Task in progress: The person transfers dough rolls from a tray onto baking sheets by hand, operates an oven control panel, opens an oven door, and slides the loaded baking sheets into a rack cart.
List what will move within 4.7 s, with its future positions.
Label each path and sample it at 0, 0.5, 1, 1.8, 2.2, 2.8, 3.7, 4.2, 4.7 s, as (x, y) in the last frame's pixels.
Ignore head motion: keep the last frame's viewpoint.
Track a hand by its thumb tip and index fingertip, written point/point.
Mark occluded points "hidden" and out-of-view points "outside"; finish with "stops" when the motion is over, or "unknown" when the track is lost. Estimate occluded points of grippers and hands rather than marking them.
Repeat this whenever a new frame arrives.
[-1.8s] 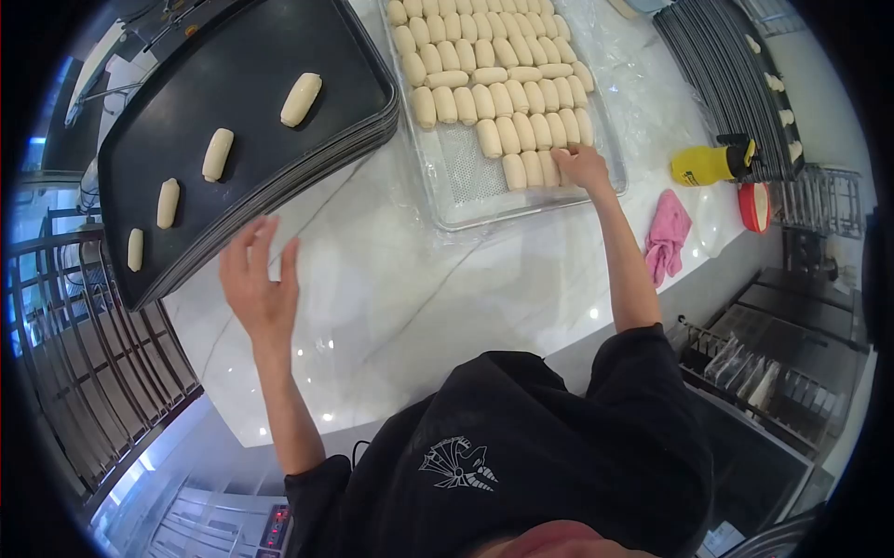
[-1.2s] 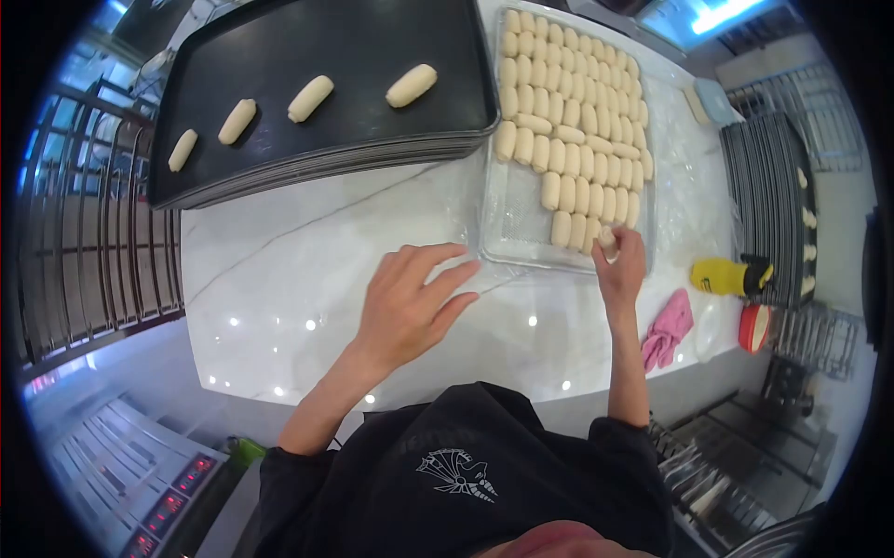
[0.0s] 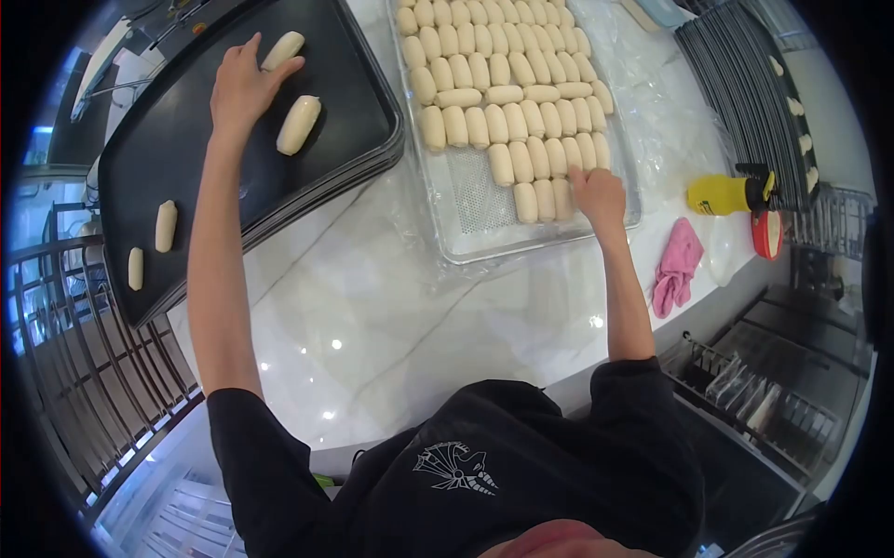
dough roll: (563, 198) (561, 193) (511, 206) (233, 11) (275, 16) (257, 22) (264, 20) stops
dough roll: (545, 199) (545, 199) (468, 212) (160, 108) (211, 107) (208, 105) stops
dough roll: (525, 202) (525, 202) (525, 202) (525, 202) (525, 202) (525, 202) (525, 202) (499, 213) (352, 259)
left hand: (291, 59)/(266, 39) (452, 306)/(443, 266) (465, 275)/(429, 209) (154, 110)/(167, 99) (212, 114)/(201, 100) (213, 118)/(199, 104) (335, 300)/(325, 261) (450, 355)/(448, 323) (360, 277)/(316, 239)
right hand: (574, 172)/(586, 181) (551, 190)/(568, 187) (502, 208)/(523, 153) outside (256, 13)/outside (237, 40)/(252, 9) (527, 152)/(557, 149) (491, 222)/(505, 202) (389, 295)/(369, 244)

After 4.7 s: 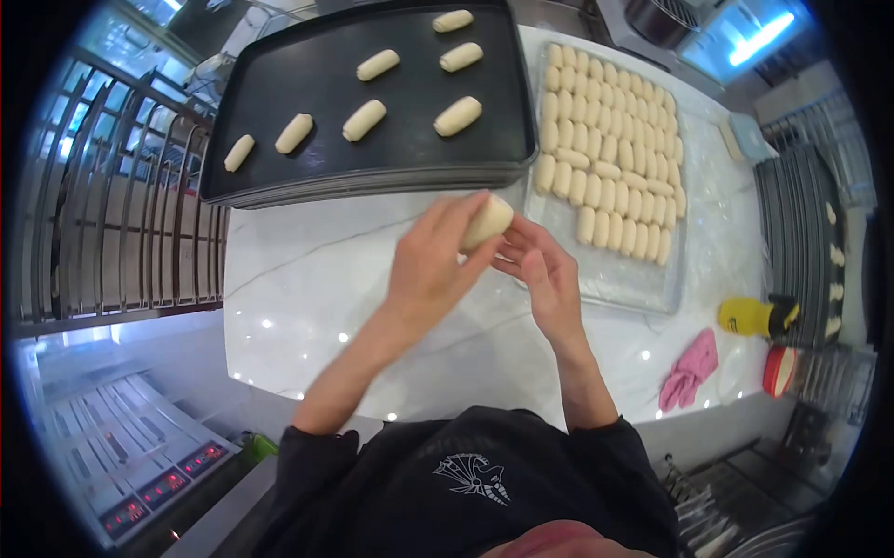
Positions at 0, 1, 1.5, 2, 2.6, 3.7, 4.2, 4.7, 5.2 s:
dough roll: (486, 223) (385, 27) stops
dough roll: (664, 247) (664, 242) (680, 257) (419, 156) (301, 83) (287, 91) (305, 84) stops
dough roll: (652, 243) (652, 243) (652, 243) (652, 243) (661, 241) (666, 214) (317, 27) (309, 44) (313, 43)
left hand: (489, 237)/(481, 191) (396, 13)/outside (539, 284)/(556, 241) (432, 181)/(414, 143) (312, 92)/(305, 76) (293, 130)/(282, 114) (307, 97)/(298, 83) (301, 53)/(292, 44) (308, 52)/(304, 42)
right hand: (512, 254)/(506, 218) (666, 231)/(671, 237) (669, 253)/(686, 249) (652, 216)/(668, 204) (657, 222)/(659, 229) (666, 214)/(681, 197) (316, 18)/(328, 12) (326, 26)/(332, 16) (630, 165)/(633, 151)

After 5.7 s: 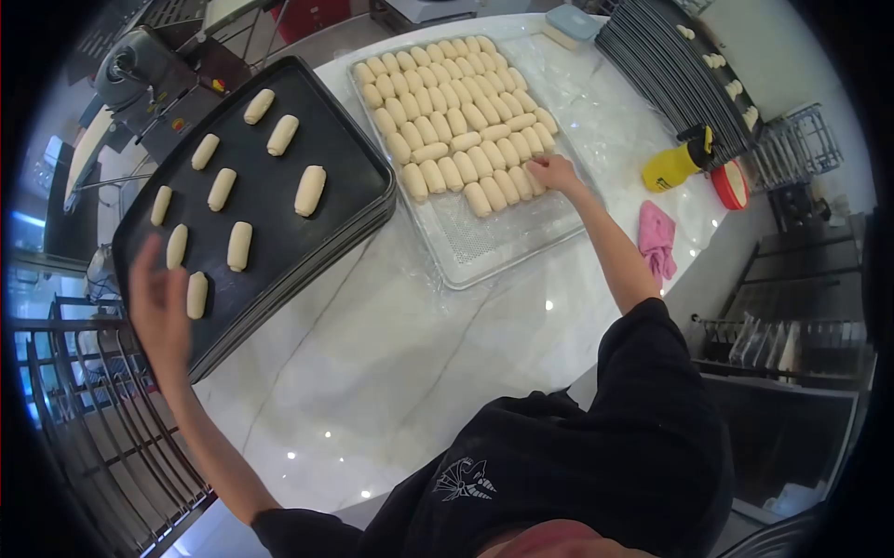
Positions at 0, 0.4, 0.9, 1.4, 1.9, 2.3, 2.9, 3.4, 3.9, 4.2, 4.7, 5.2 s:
black baking sheet: (235, 209) (235, 209) (235, 209) (235, 209) (235, 209) (235, 209) (235, 209) (235, 209) (235, 209) (233, 212) (226, 211) (269, 298)
dough roll: (282, 135) (282, 135) (282, 135) (282, 135) (282, 135) (282, 135) (282, 135) (282, 135) (282, 135) (282, 135) (282, 135) (390, 266)
dough roll: (258, 106) (258, 106) (258, 106) (258, 106) (258, 106) (258, 106) (258, 106) (258, 106) (258, 106) (258, 106) (258, 106) (385, 189)
dough roll: (221, 190) (221, 190) (221, 190) (221, 190) (221, 190) (221, 190) (221, 190) (221, 190) (221, 190) (221, 190) (221, 190) (285, 278)
dough roll: (205, 151) (205, 151) (205, 151) (205, 151) (205, 151) (205, 151) (205, 151) (205, 151) (205, 151) (205, 151) (205, 151) (291, 198)
dough roll: (176, 247) (176, 247) (176, 247) (176, 247) (176, 247) (176, 247) (176, 247) (176, 247) (176, 247) (176, 247) (176, 247) (209, 299)
dough roll: (161, 205) (161, 205) (161, 205) (161, 205) (161, 205) (161, 205) (161, 205) (161, 205) (161, 205) (161, 205) (161, 205) (213, 225)
dough roll: (535, 177) (534, 174) (427, 286) (138, 284) (146, 284) (144, 287) (144, 288) (144, 288) (144, 288) (144, 288) (144, 288) (163, 301)
dough roll: (521, 183) (521, 183) (521, 183) (521, 183) (521, 183) (518, 177) (423, 345) (121, 295) (131, 242) (130, 244) (93, 309) (132, 347)
left hand: (176, 272)/(155, 239) (387, 407)/(368, 365) (435, 343)/(391, 314) (148, 289)/(134, 284) (151, 292)/(140, 285) (145, 291)/(130, 284) (431, 367)/(404, 340) (131, 297)/(112, 283) (139, 244)/(131, 237) (138, 245)/(130, 240) (200, 394)/(212, 393) (321, 427)/(322, 399)
right hand: (529, 165)/(536, 164) (524, 177)/(535, 159) (421, 307)/(411, 262) (522, 166)/(534, 149) (514, 169)/(518, 172) (517, 179)/(524, 164) (427, 334)/(421, 313) (369, 275)/(367, 246) (378, 166)/(387, 156) (370, 163)/(381, 149) (378, 155)/(387, 161) (454, 420)/(456, 407)

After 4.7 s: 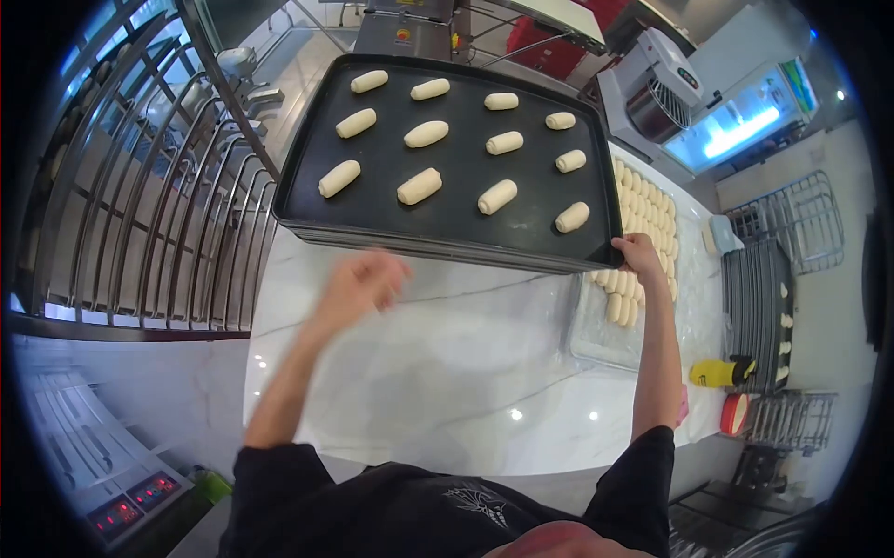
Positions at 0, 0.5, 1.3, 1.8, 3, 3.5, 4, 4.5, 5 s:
black baking sheet: (458, 151) (488, 251) (362, 455) (163, 493) (93, 319) (84, 248) (89, 178) stops
dough roll: (570, 160) (581, 309) (440, 523) outside (88, 352) (67, 279) hidden hidden hidden
dough roll: (560, 120) (608, 263) (489, 485) (259, 543) (135, 354) (108, 248) hidden hidden hidden
dough roll: (504, 142) (529, 257) (392, 483) (174, 522) (74, 294) (71, 228) hidden hidden hidden
dough roll: (500, 100) (562, 213) (450, 435) (194, 480) (121, 280) hidden hidden hidden hidden
dough roll: (426, 134) (461, 209) (330, 431) (117, 464) (66, 246) hidden hidden hidden hidden
dough roll: (430, 89) (501, 166) (393, 376) (129, 414) (107, 220) hidden hidden hidden hidden
dough roll: (356, 123) (408, 160) (283, 364) (78, 404) hidden hidden hidden hidden hidden
dough roll: (369, 81) (505, 187) (350, 469) (79, 446) hidden hidden hidden hidden hidden
left hand: (395, 265)/(405, 276) (494, 380)/(480, 359) outside outside unknown
right hand: (615, 238)/(614, 245) (569, 432)/(564, 427) (510, 488)/(496, 472) (217, 545)/(215, 531) (74, 380)/(84, 367) (165, 445)/(178, 435) (347, 524)/(361, 515) (430, 505)/(443, 494) (476, 503)/(487, 496)

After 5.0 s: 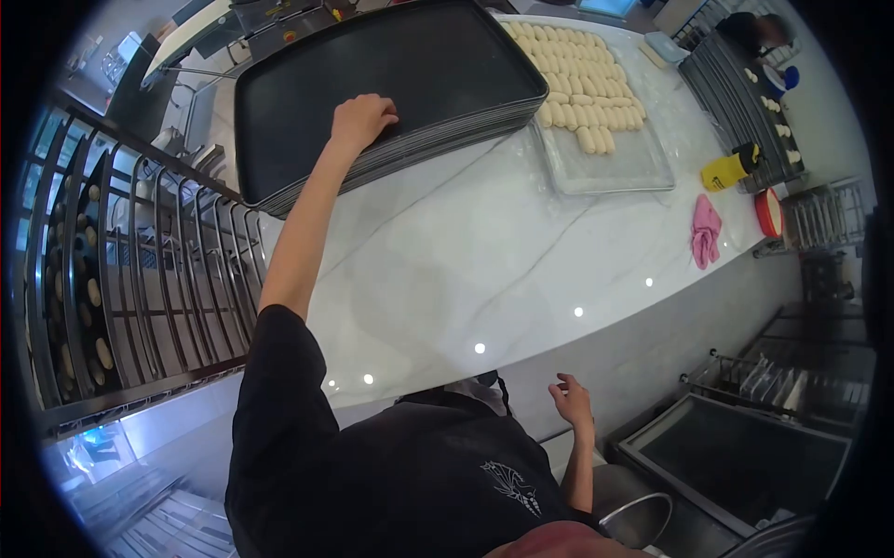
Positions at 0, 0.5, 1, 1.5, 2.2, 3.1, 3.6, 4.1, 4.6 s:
dough roll: (608, 139) (608, 139) (608, 139) (606, 142) (602, 142) (610, 136) (625, 136) (585, 175) (546, 250)
dough roll: (598, 139) (598, 139) (598, 139) (598, 139) (598, 139) (599, 137) (613, 134) (574, 181) (527, 264)
dough roll: (587, 139) (587, 139) (587, 139) (587, 139) (587, 139) (585, 139) (599, 133) (545, 184) (497, 273)
left hand: (391, 115)/(388, 112) (404, 105)/(396, 104) (172, 301)/(144, 270) (363, 398)/(354, 407) (493, 158)/(475, 130) (471, 123)/(462, 111) (469, 125)/(456, 113) (580, 174)/(553, 161) (528, 257)/(507, 245)
right hand: (552, 385)/(561, 374) (574, 363)/(583, 353) (604, 299)/(608, 294) (604, 125)/(610, 132) (596, 133)/(600, 137) (606, 133)/(612, 126) (622, 139)/(627, 119) (593, 181)/(573, 148) (558, 284)/(532, 227)

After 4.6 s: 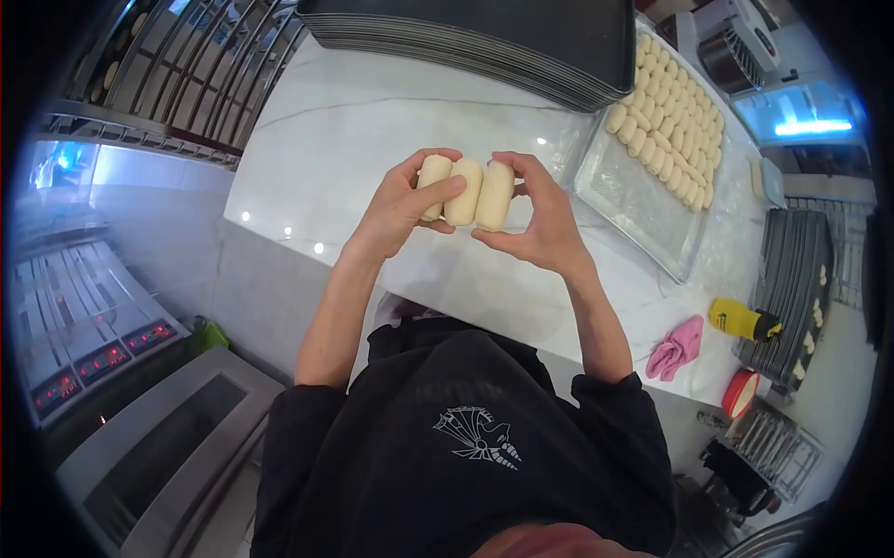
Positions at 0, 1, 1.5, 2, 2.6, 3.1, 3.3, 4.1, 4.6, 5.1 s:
dough roll: (494, 194) (320, 22) outside outside outside outside outside outside outside outside
dough roll: (464, 191) (289, 57) (282, 70) (294, 54) (321, 17) outside outside outside stops
dough roll: (433, 181) (276, 70) (269, 83) (279, 69) (302, 30) outside outside outside outside outside
left hand: (462, 176)/(461, 160) (280, 50)/(294, 49) (269, 62)/(278, 63) (273, 50)/(286, 48) (303, 20)/(310, 15) outside outside outside outside outside
right hand: (480, 234)/(495, 158) (312, 47)/outside outside outside (314, 23)/(317, 10) outside outside outside outside outside

